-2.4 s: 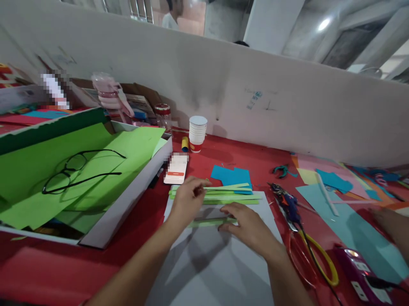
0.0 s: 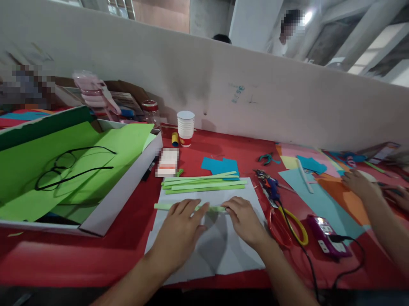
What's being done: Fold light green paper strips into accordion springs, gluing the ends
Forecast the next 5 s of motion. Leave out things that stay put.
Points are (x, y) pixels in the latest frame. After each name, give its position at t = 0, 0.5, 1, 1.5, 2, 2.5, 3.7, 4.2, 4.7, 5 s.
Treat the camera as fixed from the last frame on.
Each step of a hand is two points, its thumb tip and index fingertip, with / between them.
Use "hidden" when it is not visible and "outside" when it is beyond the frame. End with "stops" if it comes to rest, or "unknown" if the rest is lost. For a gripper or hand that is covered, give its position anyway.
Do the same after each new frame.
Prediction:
pale green folded paper strip: (190, 207) (189, 205) (187, 204) (187, 206) (186, 205) (189, 205) (190, 209) (199, 188) stops
blue hot glue gun: (272, 186) (272, 186) (261, 194) (247, 204) (244, 203) (253, 201) (271, 186) stops
left hand: (199, 223)/(209, 210) (199, 202)/(208, 200) (201, 197)/(209, 195) (202, 200)/(209, 198) (202, 200)/(208, 199) (204, 200)/(207, 201) (203, 205)/(209, 206) (206, 184)/(206, 188) stops
right hand: (230, 209)/(220, 208) (262, 189)/(259, 187) unknown

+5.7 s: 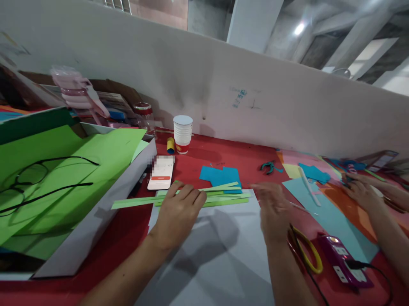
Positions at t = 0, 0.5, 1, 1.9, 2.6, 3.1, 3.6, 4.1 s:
pale green folded paper strip: (163, 200) (169, 185) (208, 177) (215, 206) (216, 201) (213, 206) (204, 222) (202, 223)
blue hot glue gun: (279, 203) (279, 203) (279, 203) (279, 203) (279, 203) (279, 203) (276, 201) (282, 213)
left hand: (194, 198)/(201, 199) (198, 200)/(207, 202) (208, 200)/(206, 204) (208, 221)/(202, 222) (206, 219)/(199, 219) (210, 215)/(213, 216) (202, 226)/(208, 219) (202, 224)/(208, 222)
right hand: (261, 186)/(257, 186) (217, 208)/(213, 211) (215, 203)/(216, 212) (225, 194)/(225, 206) (230, 194)/(226, 195) (220, 199)/(217, 207) (273, 206)/(275, 205) (271, 233)/(272, 220)

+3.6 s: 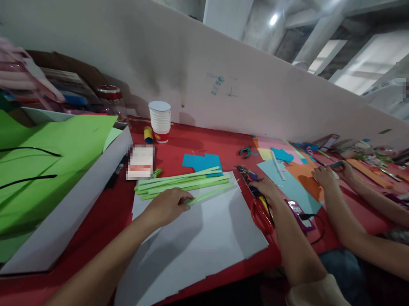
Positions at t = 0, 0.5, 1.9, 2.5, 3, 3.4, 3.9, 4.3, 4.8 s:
pale green folded paper strip: (189, 202) (188, 203) (190, 203) (191, 203) (191, 204) (189, 194) (182, 162) (199, 173) (190, 174)
blue hot glue gun: (252, 178) (255, 184) (235, 198) (248, 192) (251, 190) (258, 173) (257, 178) stops
left hand: (187, 206)/(193, 200) (187, 204)/(193, 202) (188, 205)/(192, 203) (188, 205)/(192, 201) (189, 205)/(191, 202) (183, 196)/(186, 202) (169, 170)/(173, 170) (183, 181)/(189, 186) (172, 177)/(178, 182)
right hand: (249, 182)/(251, 181) (246, 201)/(247, 192) (232, 206)/(231, 204) (245, 200)/(244, 200) (249, 198)/(249, 195) (255, 172)/(253, 179) (215, 173)/(214, 165) (194, 177)/(195, 183) (219, 165)/(218, 168)

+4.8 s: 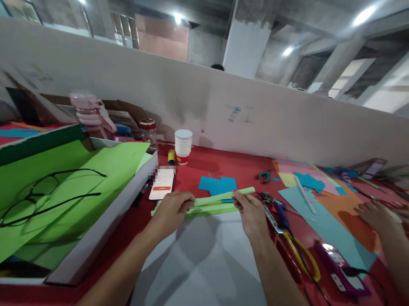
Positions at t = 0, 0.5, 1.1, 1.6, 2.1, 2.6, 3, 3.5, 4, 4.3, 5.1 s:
pale green folded paper strip: (206, 201) (204, 195) (199, 200) (228, 203) (208, 196) (230, 195) (239, 207) (207, 196) (240, 203) (224, 196) (199, 205)
left hand: (189, 202)/(193, 208) (190, 199)/(191, 201) (184, 198)/(190, 201) (200, 209)/(204, 210) (183, 198)/(188, 201) (191, 203)/(195, 205) (200, 214)/(205, 217) (179, 199)/(192, 194) (202, 215)/(203, 223) (187, 204)/(191, 209) (174, 207)/(177, 202)
right hand: (235, 193)/(234, 196) (223, 200)/(223, 200) (257, 189)/(259, 190) (213, 204)/(213, 214) (254, 189)/(258, 192) (210, 207)/(210, 204) (210, 207)/(212, 216) (251, 189)/(251, 194) (209, 207)/(209, 213) (237, 193)/(238, 198) (237, 201)/(243, 200)

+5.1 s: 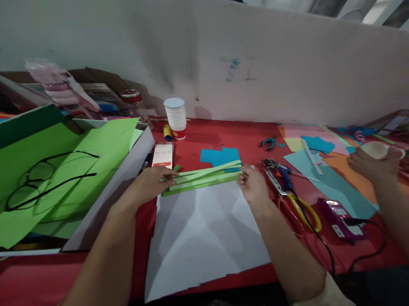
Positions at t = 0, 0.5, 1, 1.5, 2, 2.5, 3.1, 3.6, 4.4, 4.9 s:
pale green folded paper strip: (201, 176) (203, 173) (224, 165) (225, 155) (194, 150) (170, 146) (167, 168) (168, 165) (168, 167) (169, 170)
bright green paper strip: hidden (207, 176) (230, 158) (238, 160) (252, 152) (247, 139) (245, 133) (240, 136) (237, 134) (232, 137)
left hand: (175, 180)/(178, 175) (201, 187)/(204, 186) (209, 182)/(214, 182) (223, 178)/(220, 179) (220, 176)/(215, 171) (219, 178)/(216, 171) (220, 179)/(213, 179) (217, 176)/(215, 176) (220, 181)/(217, 178) (216, 178)/(218, 176)
right hand: (240, 168)/(246, 167) (227, 175)/(224, 174) (215, 173)/(214, 182) (231, 163)/(232, 173) (236, 161)/(237, 163) (221, 170)/(218, 172) (222, 170)/(222, 176) (221, 172)/(222, 175) stops

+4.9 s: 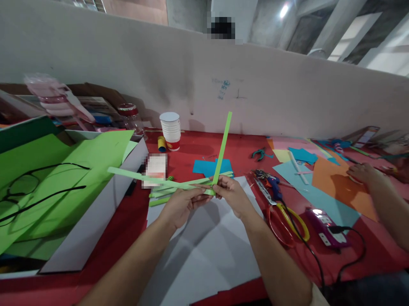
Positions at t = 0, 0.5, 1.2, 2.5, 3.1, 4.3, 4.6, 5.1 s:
pale green folded paper strip: (161, 182) (137, 176) (158, 188) (165, 179) (137, 183) (120, 177) (124, 183) (129, 185)
blue hot glue gun: (272, 184) (272, 184) hidden (230, 214) (271, 174) (271, 182) stops
bright green paper strip: (222, 150) (207, 169) (205, 171) (205, 171) (205, 171) (224, 140) (220, 141) (216, 151)
left hand: (207, 190)/(210, 188) (203, 185)/(203, 184) (200, 202)/(201, 201) (197, 210)/(200, 208) (196, 198)/(197, 196) (196, 183)/(194, 182) (201, 186)/(199, 186) (204, 186)/(201, 186)

